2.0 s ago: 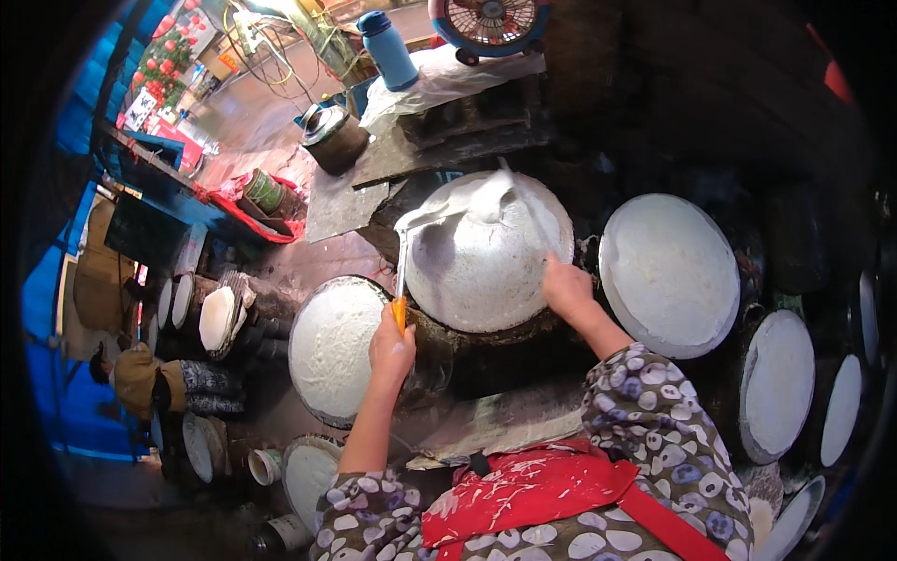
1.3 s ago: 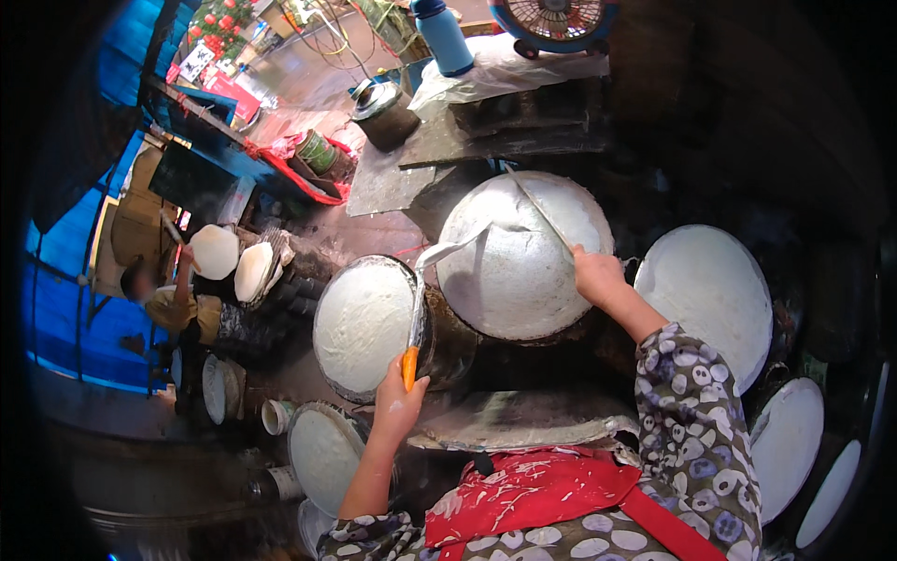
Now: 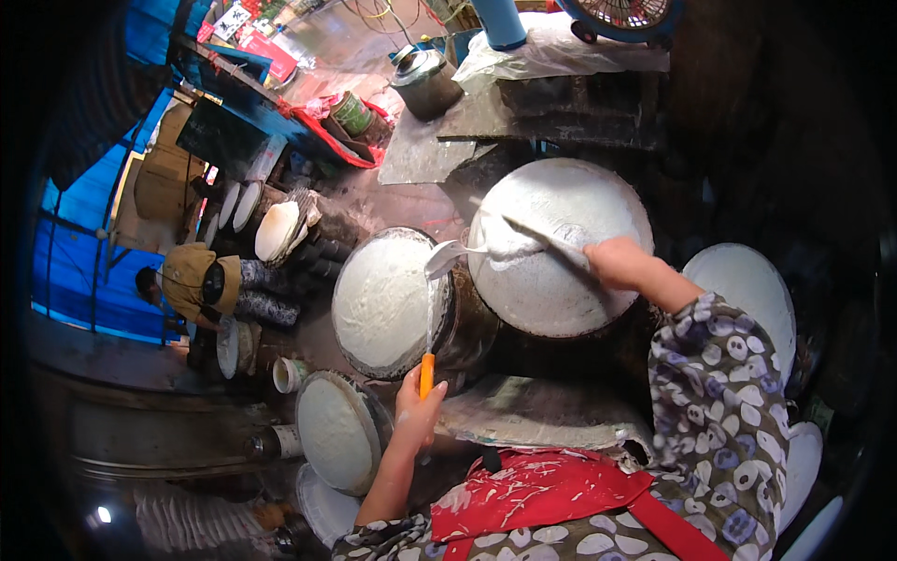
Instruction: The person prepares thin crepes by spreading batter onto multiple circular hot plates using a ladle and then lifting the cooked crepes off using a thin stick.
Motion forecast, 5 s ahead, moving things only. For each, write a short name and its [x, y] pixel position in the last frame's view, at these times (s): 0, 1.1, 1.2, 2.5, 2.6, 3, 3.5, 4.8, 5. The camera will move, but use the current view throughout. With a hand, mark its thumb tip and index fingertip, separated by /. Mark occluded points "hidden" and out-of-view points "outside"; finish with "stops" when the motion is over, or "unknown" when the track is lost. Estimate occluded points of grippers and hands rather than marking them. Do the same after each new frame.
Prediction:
metal ladle with orange handle: [430, 325] [444, 332] [446, 332] [488, 303] [497, 302] [517, 295] [507, 294] [444, 313] [431, 335]
long thin spreading stick: [540, 238] [572, 319] [557, 331] [610, 273] [631, 280] [604, 268] [622, 288] [577, 283] [580, 297]
left hand: [443, 384]/[428, 367] [443, 389]/[446, 368] [444, 387]/[446, 367] [485, 366]/[481, 358] [490, 364]/[487, 356] [509, 353]/[506, 351] [500, 340]/[505, 334] [429, 346]/[457, 344] [411, 360]/[440, 359]
right hand: [600, 265]/[598, 262] [566, 391]/[568, 393] [555, 391]/[558, 393] [622, 316]/[622, 314] [621, 336]/[624, 337] [614, 325]/[614, 323] [623, 337]/[625, 342] [597, 337]/[599, 338] [595, 343]/[600, 346]

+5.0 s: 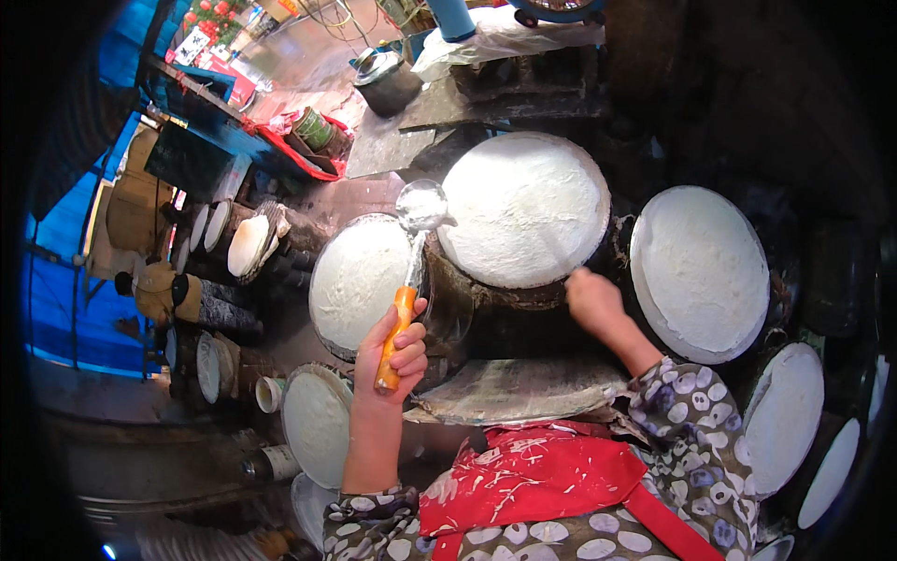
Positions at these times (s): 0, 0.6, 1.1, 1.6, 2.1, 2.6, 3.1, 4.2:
metal ladle with orange handle: [412, 278] [425, 328] [546, 385] [539, 372] [510, 306] [497, 371] [533, 399] [614, 396]
long thin spreading stick: [552, 247] [591, 316] [668, 413] [692, 399] [712, 359] [619, 244] [870, 298] outside
thin round crepe: [702, 271] [702, 271] [702, 271] [702, 271] [702, 271] [716, 273] [814, 282] outside
left hand: [394, 306]/[422, 301] [401, 356]/[434, 356] [497, 398]/[525, 413] [496, 396]/[527, 403] [485, 337]/[512, 336] [465, 407]/[499, 402] [496, 437]/[517, 436] [573, 402]/[594, 418]
right hand: [573, 289]/[579, 293] [595, 377]/[602, 378] [637, 476]/[641, 474] [677, 469]/[679, 466] [687, 444]/[692, 437] [666, 302]/[674, 294] [820, 336]/[815, 345] outside

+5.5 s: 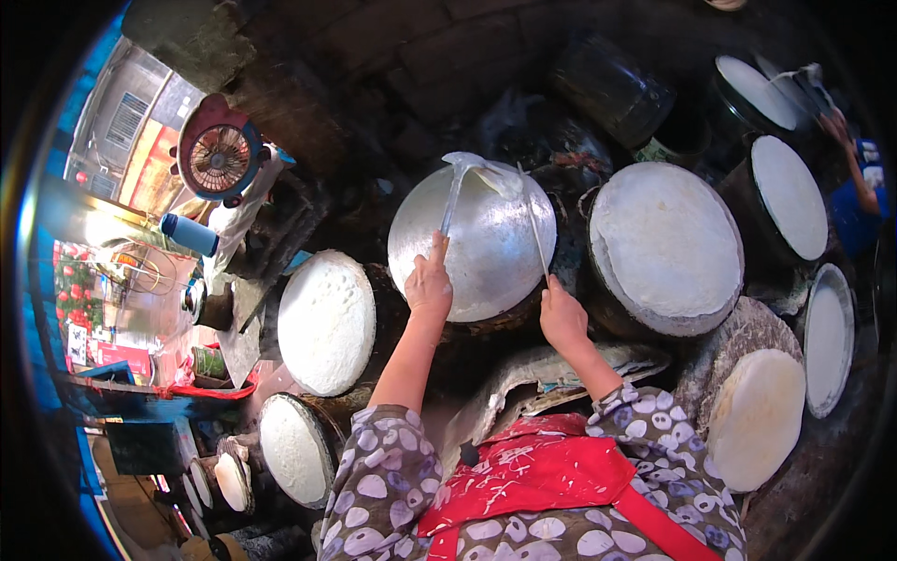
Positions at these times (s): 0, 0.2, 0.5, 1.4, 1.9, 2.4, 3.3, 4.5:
metal ladle with orange handle: [448, 213] [423, 217] [400, 233] [361, 325] [356, 333] [438, 367] [369, 374] [394, 338]
long thin spreading stick: [535, 229] [501, 215] [474, 216] [454, 230] [456, 262] [561, 277] [528, 293] [528, 182]
left hand: [439, 271]/[436, 232] [416, 268]/[413, 231] [399, 290]/[385, 253] [382, 392]/[351, 362] [385, 389]/[352, 364] [447, 431]/[419, 396] [394, 425]/[378, 395] [397, 391]/[409, 372]
right hand: [543, 291]/[550, 277] [528, 278]/[530, 266] [519, 272]/[519, 263] [524, 258]/[521, 256] [537, 268]/[535, 267] [613, 348]/[612, 338] [543, 353]/[547, 357] [551, 236]/[552, 238]

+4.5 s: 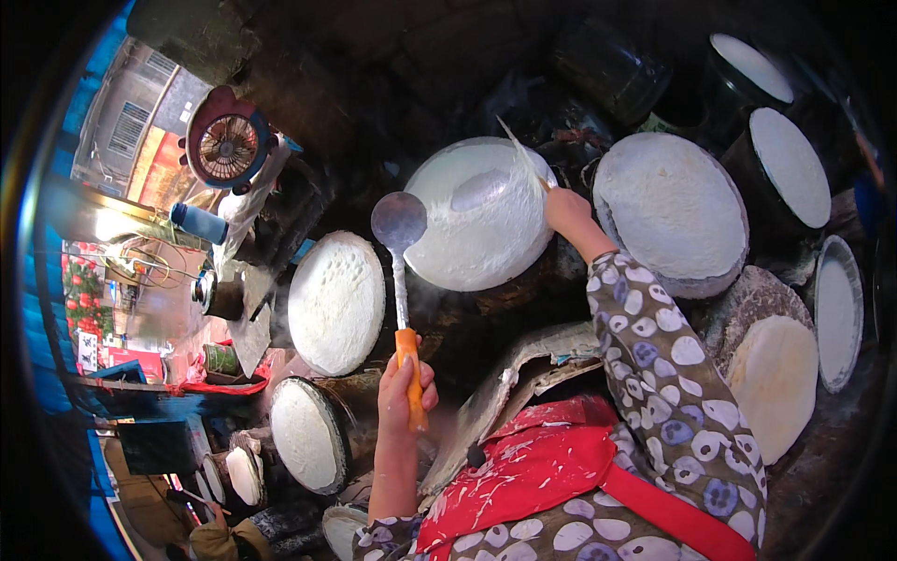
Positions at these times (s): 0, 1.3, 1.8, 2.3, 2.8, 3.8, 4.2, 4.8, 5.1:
metal ladle with orange handle: [401, 306] [401, 306] [416, 289] [385, 302] [377, 323] [421, 317] [435, 310] [471, 298] [546, 279]
long thin spreading stick: [526, 157] [512, 195] [479, 252] [481, 242] [513, 261] [701, 99] [780, 187] [702, 262] [639, 245]
left hand: [405, 358]/[417, 340] [415, 340]/[417, 336] [437, 319]/[433, 320] [378, 334]/[397, 318] [369, 364]/[386, 343] [405, 356]/[427, 341] [413, 352]/[440, 336] [447, 343]/[472, 324] [517, 326]/[543, 311]
right hand: [551, 208]/[553, 210] [548, 250]/[548, 246] [514, 309]/[522, 308] [510, 277]/[515, 277] [562, 309]/[565, 306] [683, 188]/[682, 192] [752, 233]/[751, 244] [705, 328]/[715, 322] [651, 318]/[659, 315]

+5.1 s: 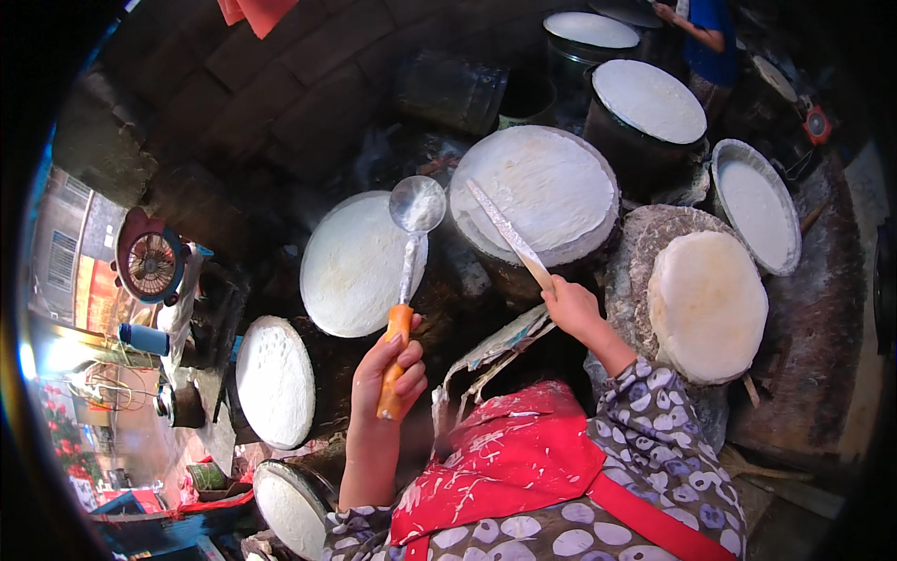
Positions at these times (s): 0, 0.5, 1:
metal ladle with orange handle: [405, 292] [385, 318] [383, 329]
long thin spreading stick: [510, 236] [485, 229] [470, 223]
left hand: [392, 338]/[415, 320] [380, 359]/[397, 341] [377, 368]/[395, 352]
right hand: [547, 294]/[556, 289] [517, 284]/[527, 282] [494, 279]/[505, 281]

